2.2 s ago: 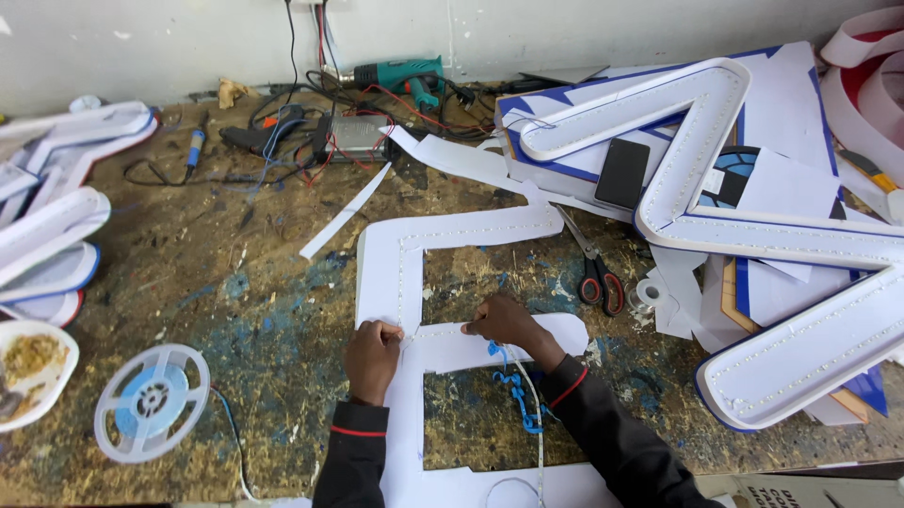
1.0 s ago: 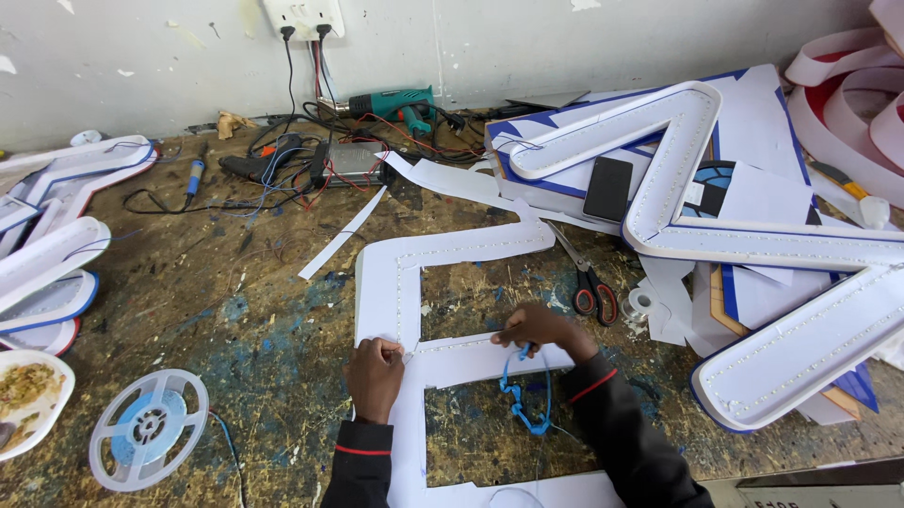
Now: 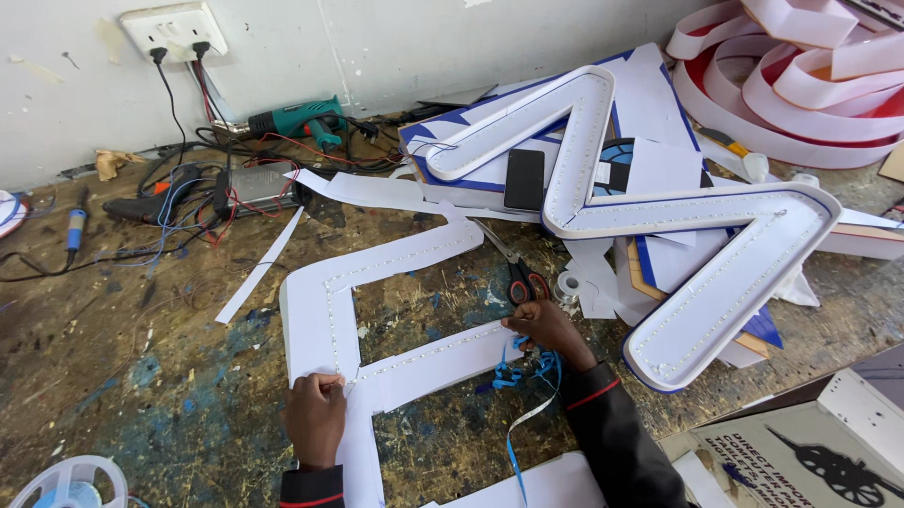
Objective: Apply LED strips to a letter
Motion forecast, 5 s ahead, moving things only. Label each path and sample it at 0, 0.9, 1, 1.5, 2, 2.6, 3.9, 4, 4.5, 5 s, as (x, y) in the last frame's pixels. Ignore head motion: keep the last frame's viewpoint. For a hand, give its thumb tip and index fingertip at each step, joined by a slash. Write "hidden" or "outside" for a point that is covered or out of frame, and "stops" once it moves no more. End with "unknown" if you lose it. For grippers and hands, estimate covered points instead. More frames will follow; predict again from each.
white LED strip: (441, 346) (440, 347) (439, 348) (457, 337) (435, 347) (433, 349) (495, 323) (496, 327) (507, 323) (503, 323)
blue peeled backing tape: (523, 371) (521, 368) (521, 370) (523, 368) (523, 368) (523, 368) (574, 383) (579, 362) (585, 341) (604, 346)
left hand: (334, 392)/(340, 391) (341, 390)/(339, 391) (341, 390)/(339, 392) (476, 390)/(428, 349) (503, 375)/(487, 337) (496, 361)/(492, 334) (491, 337)/(501, 329) (492, 336)/(499, 324) (500, 333)/(501, 326) (526, 358)/(502, 323)
right hand: (501, 327)/(515, 339) (502, 326)/(510, 337) (502, 326)/(510, 337) (498, 325)/(514, 340) (498, 324)/(516, 338) (506, 324)/(513, 335) (667, 305)/(673, 301) (692, 302)/(702, 302) (557, 323)/(555, 305) (508, 323)/(510, 322)

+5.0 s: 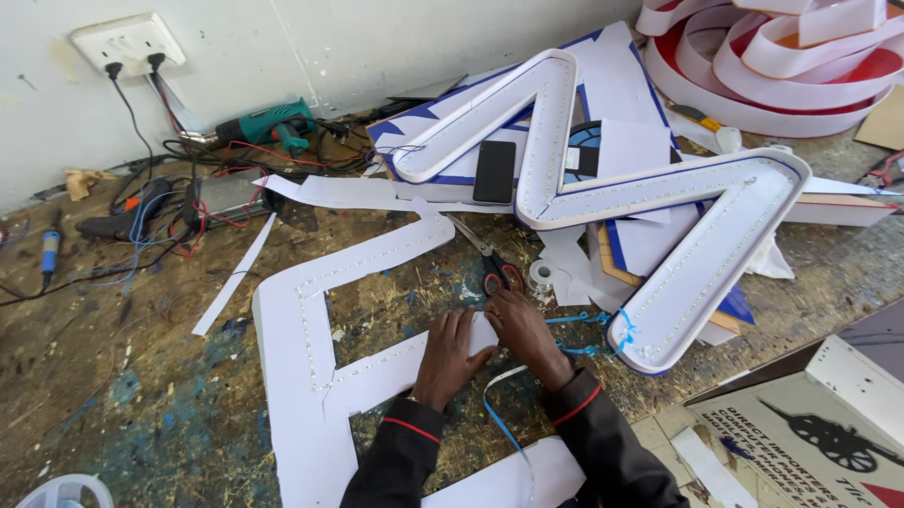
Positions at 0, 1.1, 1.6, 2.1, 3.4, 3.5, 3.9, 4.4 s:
white LED strip: (477, 316) (462, 302) (459, 301) (463, 312) (470, 338) (470, 338) (470, 329) (463, 315)
left hand: (501, 350)/(477, 316) (473, 339)/(458, 313) (457, 313)/(457, 306) stops
right hand: (483, 315)/(486, 314) (474, 306)/(468, 310) (469, 317)/(465, 309) (466, 337)/(465, 322) (470, 334)/(481, 335) (468, 336)/(481, 342) (476, 336)/(478, 341) (492, 335)/(486, 328)

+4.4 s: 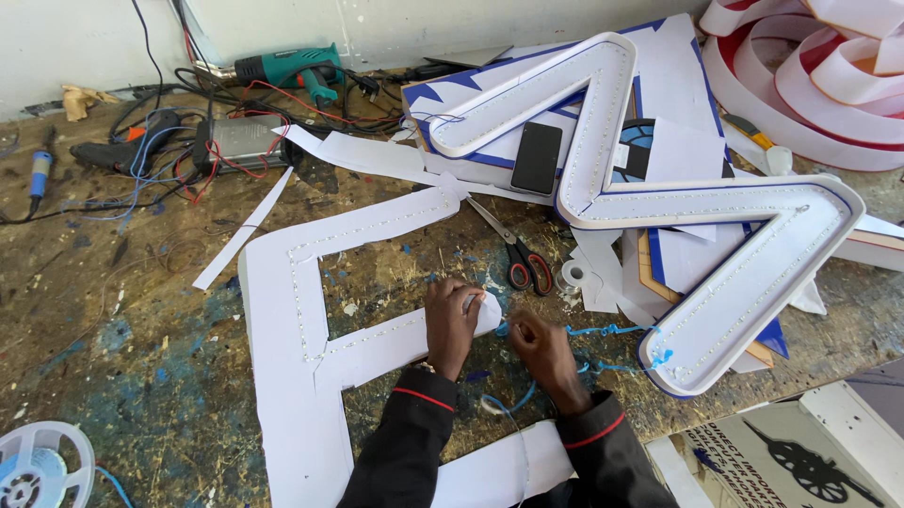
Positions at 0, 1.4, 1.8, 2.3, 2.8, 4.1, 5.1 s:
white LED strip: (487, 308) (491, 324) (494, 319) (491, 315) (490, 316) (498, 337) (497, 337)

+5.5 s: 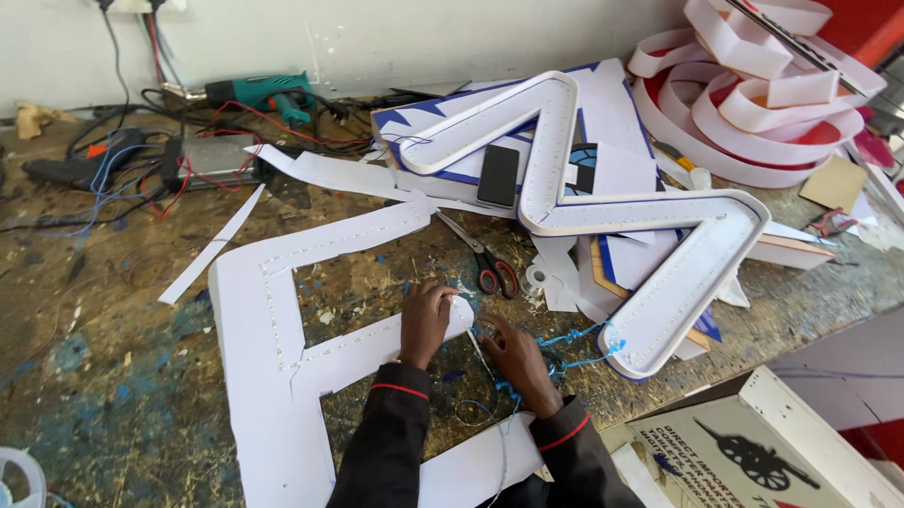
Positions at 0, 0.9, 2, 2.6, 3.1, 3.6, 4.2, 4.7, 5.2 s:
white LED strip: (473, 340) (472, 341) (463, 320) (461, 329) (465, 337) (454, 333) (397, 377) (393, 356) (446, 331)
blue peeled backing tape: (569, 349) (527, 376) (503, 363) (503, 363) (503, 363) (503, 363) (337, 411) (209, 449) (119, 484)
left hand: (449, 301)/(459, 298) (445, 300)/(460, 296) (475, 334)/(485, 347) (466, 355)/(467, 365) (476, 354)/(479, 362) (460, 350)/(459, 356) unknown
right hand: (483, 342)/(481, 329) (540, 366)/(541, 356) (461, 317)/(452, 316) (466, 316)/(458, 317) (464, 321)/(457, 324) (461, 329)/(460, 330) (463, 325)/(462, 328) (458, 328)/(460, 329) (460, 323)/(460, 321)

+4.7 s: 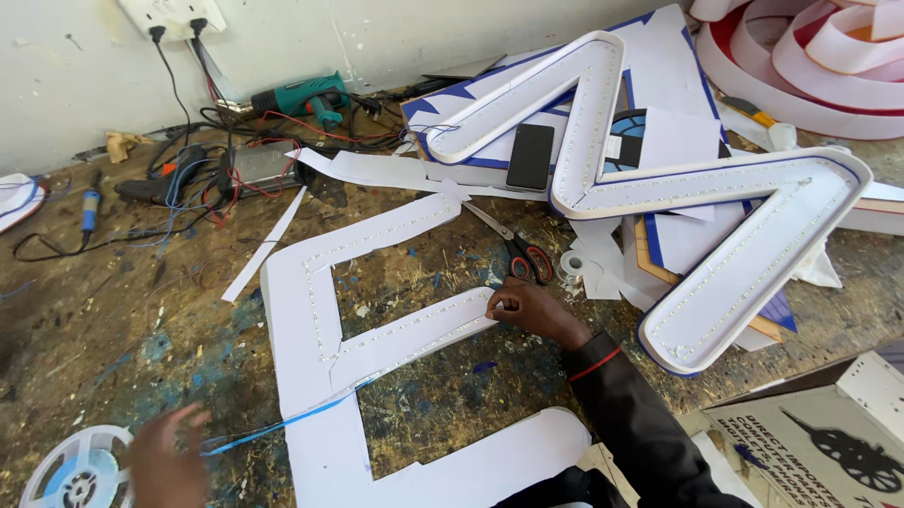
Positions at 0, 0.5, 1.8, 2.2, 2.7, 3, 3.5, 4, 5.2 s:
white LED strip: (424, 347) (475, 322) (426, 338) stops
blue peeled backing tape: (261, 430) (194, 460) stops
left hand: (211, 415)/(210, 409) (475, 333)/(466, 337) (376, 362)/(379, 363) (377, 362)/(380, 365) (379, 352)/(380, 369) (385, 357)/(387, 371) (379, 351)/(378, 372) (377, 356)/(379, 365) (377, 358)/(377, 366)

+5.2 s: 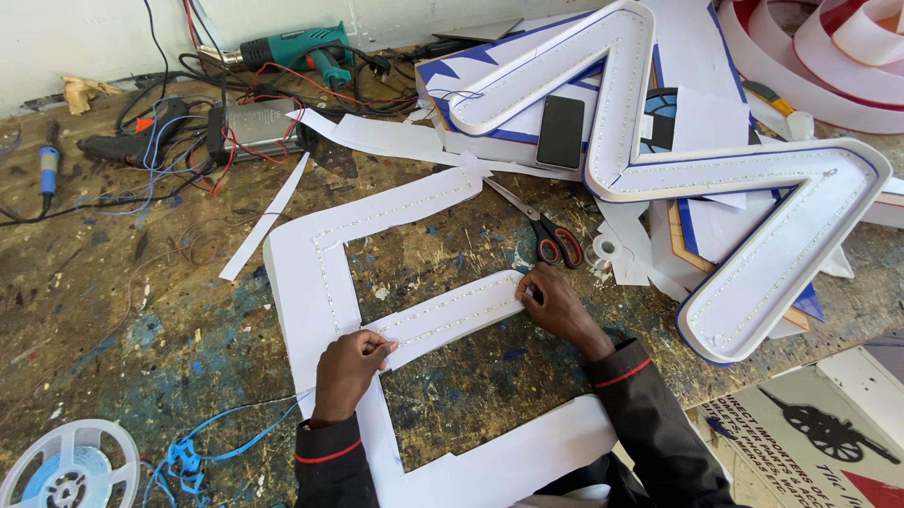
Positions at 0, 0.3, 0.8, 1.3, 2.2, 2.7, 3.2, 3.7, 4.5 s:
white LED strip: (449, 323) (448, 324) (448, 322) (432, 323) (407, 337) (380, 347) (353, 363) (339, 369) (370, 328)
left hand: (396, 349)/(395, 357) (398, 350)/(395, 362) (389, 349)/(389, 352) (394, 343)/(393, 356) (385, 349)/(381, 359) (337, 368)/(334, 386) (287, 392)/(285, 409) (261, 387)/(271, 400) (352, 343)/(344, 347)
right hand: (522, 299)/(521, 301) (521, 299)/(522, 302) (519, 298)/(520, 295) (473, 362)/(476, 316) (411, 388)/(418, 336) (404, 386)/(412, 333) (384, 399)/(384, 349) (381, 403)/(374, 361) (399, 350)/(389, 292)

